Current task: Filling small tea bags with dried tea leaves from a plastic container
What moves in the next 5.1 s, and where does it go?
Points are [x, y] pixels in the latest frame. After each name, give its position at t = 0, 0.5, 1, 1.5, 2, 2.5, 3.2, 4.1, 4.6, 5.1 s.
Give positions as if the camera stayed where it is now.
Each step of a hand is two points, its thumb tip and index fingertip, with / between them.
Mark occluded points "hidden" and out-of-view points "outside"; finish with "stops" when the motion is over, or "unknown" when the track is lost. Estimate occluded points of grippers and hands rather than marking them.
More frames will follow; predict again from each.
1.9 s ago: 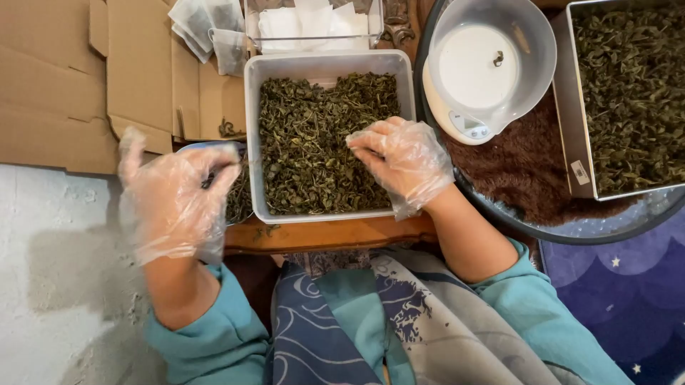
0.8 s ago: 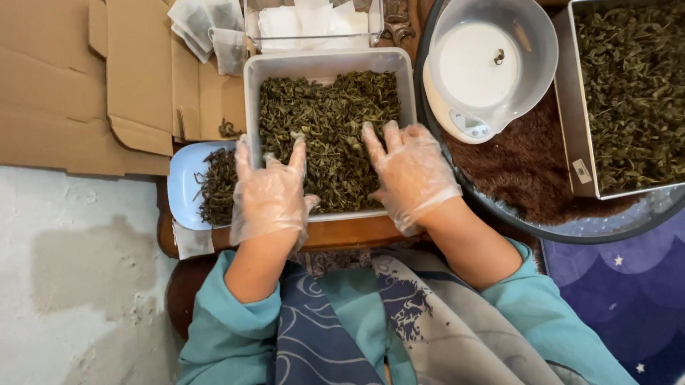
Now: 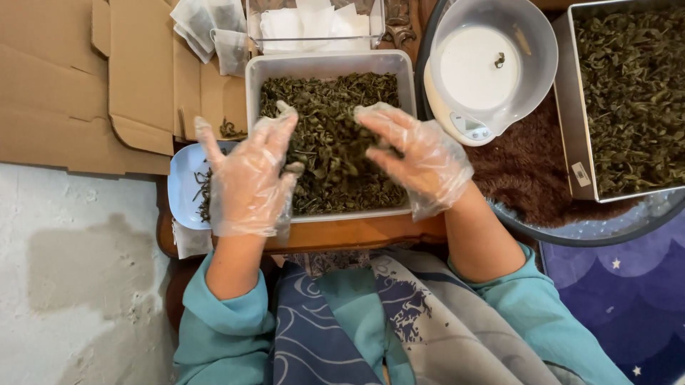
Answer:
dried tea stem: hidden hidden hidden [313, 156] [325, 148] [337, 153] [246, 144] hidden hidden hidden
left hand: [294, 168]/[292, 110] [310, 167]/[307, 143] [309, 171]/[305, 149] [305, 155]/[311, 148] [329, 154]/[319, 145] [339, 163]/[333, 154] [248, 149]/[239, 138] [297, 165]/[288, 155] [305, 181]/[306, 161] [305, 170]/[303, 156]
right hand: [370, 154]/[352, 114] [339, 167]/[338, 150] [352, 159]/[354, 144] [350, 160]/[353, 145] [336, 168]/[334, 151] [340, 161]/[345, 155] [341, 163]/[339, 152] [340, 169]/[338, 154] [344, 173]/[342, 159] [356, 161]/[359, 150]

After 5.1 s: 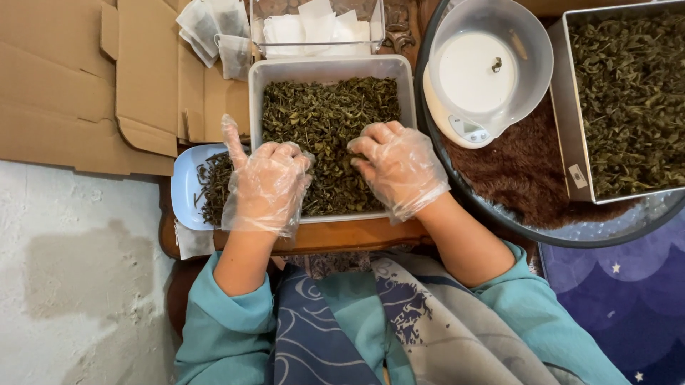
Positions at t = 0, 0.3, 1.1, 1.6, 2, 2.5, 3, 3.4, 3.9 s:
left hand: [305, 173]/[303, 159] [305, 165]/[294, 156] [300, 137]/[300, 146] [291, 174]/[291, 171] [303, 187]/[306, 164] [304, 174]/[304, 168] [318, 173]/[314, 162] [325, 175]/[330, 159] [327, 172]/[333, 151]
right hand: [355, 164]/[358, 153] [354, 163]/[356, 151] [347, 166]/[352, 151] [348, 165]/[351, 150] [348, 167]/[351, 151] [347, 169]/[351, 152] [344, 166]/[344, 148] [341, 173]/[339, 162] [342, 168]/[344, 161]

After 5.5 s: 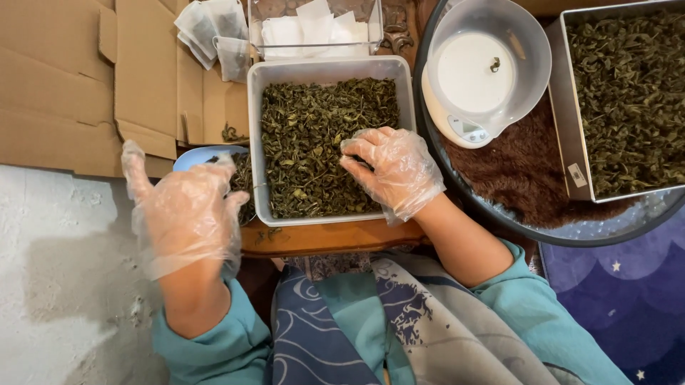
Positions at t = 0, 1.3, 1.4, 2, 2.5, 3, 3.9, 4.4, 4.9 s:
left hand: [241, 196]/[223, 177] [310, 186]/[306, 174] [310, 187]/[307, 172] [310, 186]/[315, 176] [310, 184]/[315, 175] [317, 177]/[321, 173] [307, 165]/[304, 161] [292, 173]/[286, 176] [322, 162]/[319, 159]
right hand: [342, 159]/[345, 149] [353, 152]/[353, 145] [350, 160]/[354, 149] [361, 159]/[368, 149] [361, 158]/[375, 155] [348, 170]/[353, 163] [351, 156]/[361, 153] [352, 151]/[356, 152] [350, 155]/[335, 139]

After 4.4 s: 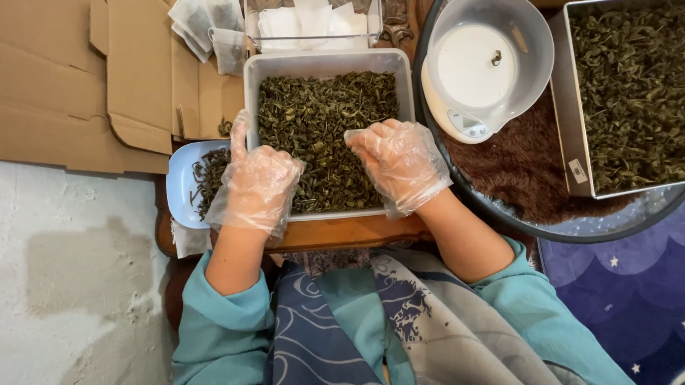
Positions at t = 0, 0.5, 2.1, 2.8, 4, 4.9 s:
left hand: [290, 169]/[283, 172] [320, 158]/[316, 155] [287, 174]/[273, 177] [285, 170]/[282, 158] [336, 167]/[338, 154] [323, 174]/[326, 162]
right hand: [351, 147]/[355, 148] [348, 151]/[333, 134] [359, 161]/[360, 153] [364, 148]/[366, 145] [350, 164]/[343, 162] [347, 177]/[355, 161]

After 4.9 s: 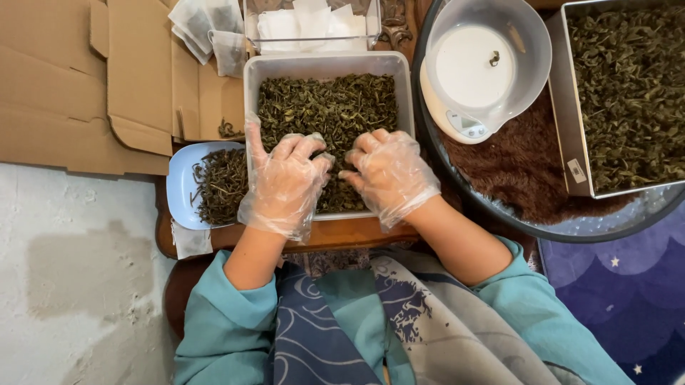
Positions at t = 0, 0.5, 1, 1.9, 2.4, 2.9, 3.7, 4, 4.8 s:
left hand: [322, 174]/[325, 162] [320, 158]/[318, 154] [322, 161]/[323, 155] [262, 153]/[265, 144] [270, 166]/[266, 156] [320, 169]/[311, 157] [336, 169]/[334, 166] [269, 157]/[269, 149] [284, 146]/[281, 133]
right hand: [346, 177]/[355, 161] [346, 156]/[345, 159] [343, 158]/[337, 152] [351, 153]/[350, 146] [366, 151]/[365, 153] [356, 166]/[362, 163] [343, 164]/[347, 167] [359, 142]/[360, 111] [359, 146]/[358, 125]

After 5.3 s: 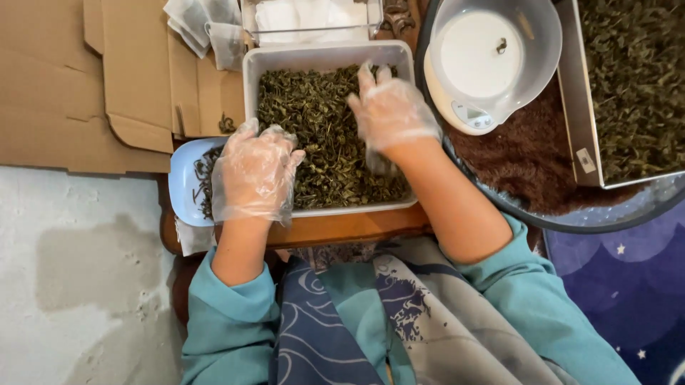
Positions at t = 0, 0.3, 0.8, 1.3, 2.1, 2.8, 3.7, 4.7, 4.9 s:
left hand: [251, 130]/[252, 139] [253, 130]/[250, 137] [282, 127]/[274, 124] [290, 131]/[283, 122] [305, 154]/[310, 135] [308, 157]/[310, 143] [330, 156]/[328, 150] [311, 149]/[293, 111] [310, 143]/[288, 84]
right hand: [383, 113]/[362, 102] [325, 137]/[330, 75] [334, 136]/[326, 90] [349, 144]/[341, 134] [341, 178]/[354, 171] [343, 202]/[358, 202] [341, 159]/[332, 149] [336, 178]/[329, 148] [338, 171]/[336, 145]

